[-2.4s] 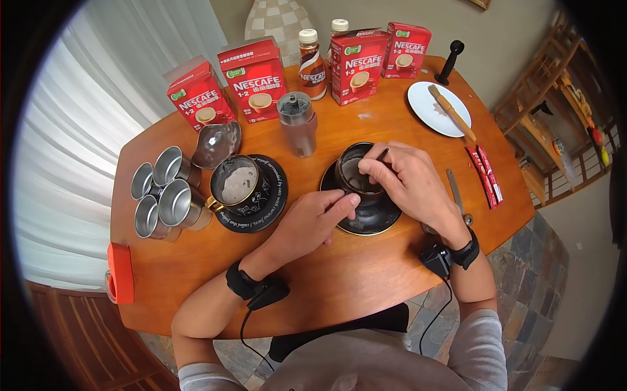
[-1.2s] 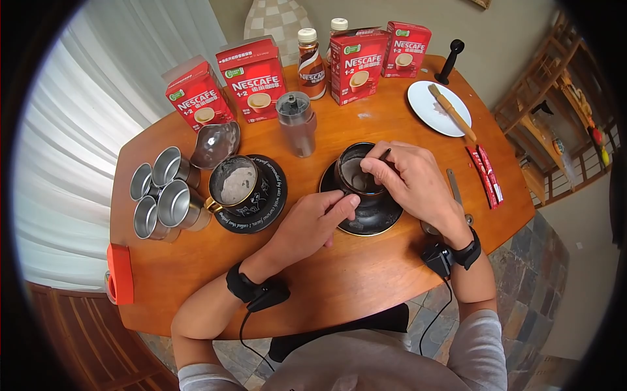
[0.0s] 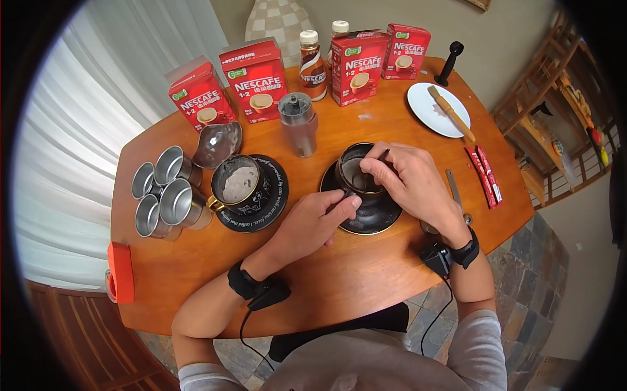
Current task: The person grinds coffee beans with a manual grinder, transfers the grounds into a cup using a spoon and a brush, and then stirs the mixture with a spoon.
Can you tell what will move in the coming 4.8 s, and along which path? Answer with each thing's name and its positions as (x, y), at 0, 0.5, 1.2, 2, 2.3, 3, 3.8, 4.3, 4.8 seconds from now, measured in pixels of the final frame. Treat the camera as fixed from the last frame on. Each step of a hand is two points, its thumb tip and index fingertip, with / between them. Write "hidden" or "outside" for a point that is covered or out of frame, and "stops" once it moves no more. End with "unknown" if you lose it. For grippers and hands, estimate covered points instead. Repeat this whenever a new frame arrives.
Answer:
left hand: (355, 201)/(346, 222) (359, 212)/(348, 221) stops

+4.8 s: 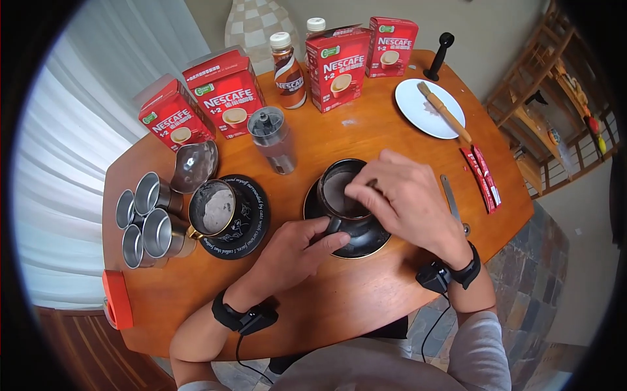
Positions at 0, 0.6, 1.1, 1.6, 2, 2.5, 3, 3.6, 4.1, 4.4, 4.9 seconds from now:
small dark stirring spoon: (366, 188) (355, 196) (364, 188) (368, 182) (365, 179) (357, 191) (363, 178) (355, 186) stops
right hand: (356, 192)/(360, 191) (340, 206)/(346, 203) (346, 196)/(353, 193) (351, 190)/(358, 190) (358, 177)/(365, 176) (344, 201)/(348, 196) (352, 181)/(362, 179) (344, 193)/(351, 188) stops

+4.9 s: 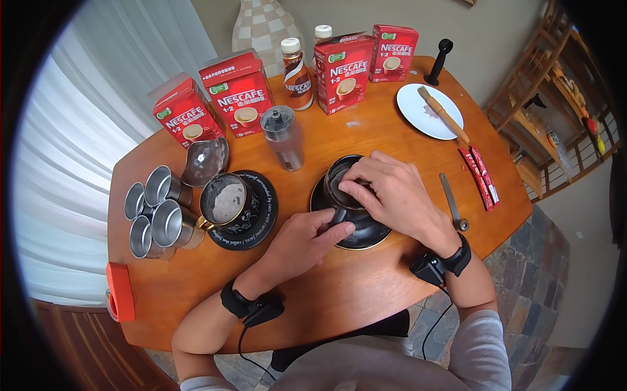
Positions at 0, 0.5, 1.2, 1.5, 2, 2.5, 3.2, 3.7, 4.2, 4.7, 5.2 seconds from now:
small dark stirring spoon: (358, 182) (361, 174) (364, 172) (364, 173) (365, 171) (368, 176) (366, 174) (363, 182) stops
right hand: (347, 188)/(354, 183) (351, 177)/(358, 175) (353, 176)/(361, 173) (352, 176)/(360, 174) (355, 173)/(362, 173) (357, 178)/(363, 175) (355, 176)/(361, 175) (351, 185)/(358, 183) stops

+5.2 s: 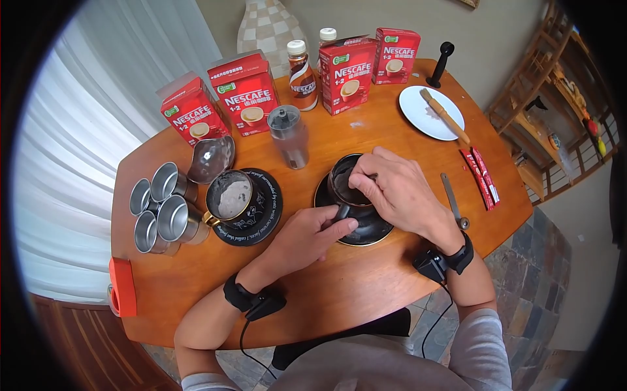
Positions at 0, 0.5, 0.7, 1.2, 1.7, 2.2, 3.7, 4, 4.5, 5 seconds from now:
small dark stirring spoon: (366, 178) (369, 178) (371, 174) (365, 180) (370, 178) (366, 178) (363, 183) (365, 182) (361, 186) (359, 192)
right hand: (355, 181)/(361, 179) (356, 181)/(361, 182) (359, 177)/(366, 177) (353, 183)/(358, 183) (357, 181)/(363, 182) (352, 181)/(359, 180) (347, 190)/(356, 189) (350, 187)/(357, 186) (347, 192)/(355, 190) (345, 199)/(355, 195)

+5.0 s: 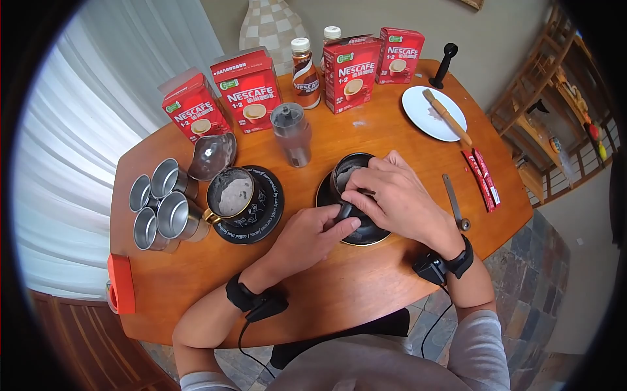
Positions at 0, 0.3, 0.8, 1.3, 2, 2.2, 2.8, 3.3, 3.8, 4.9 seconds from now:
small dark stirring spoon: (362, 192) (362, 191) (362, 191) (362, 191) (369, 176) (367, 178) (368, 178) (372, 178) (378, 171) (369, 176)
right hand: (348, 198)/(358, 195) (347, 197)/(357, 194) (348, 198)/(356, 196) (347, 198)/(355, 194) (357, 180)/(364, 180) (355, 182)/(361, 182) (357, 181)/(363, 182) (360, 182)/(365, 181) (369, 171)/(375, 174) (357, 179)/(362, 178)

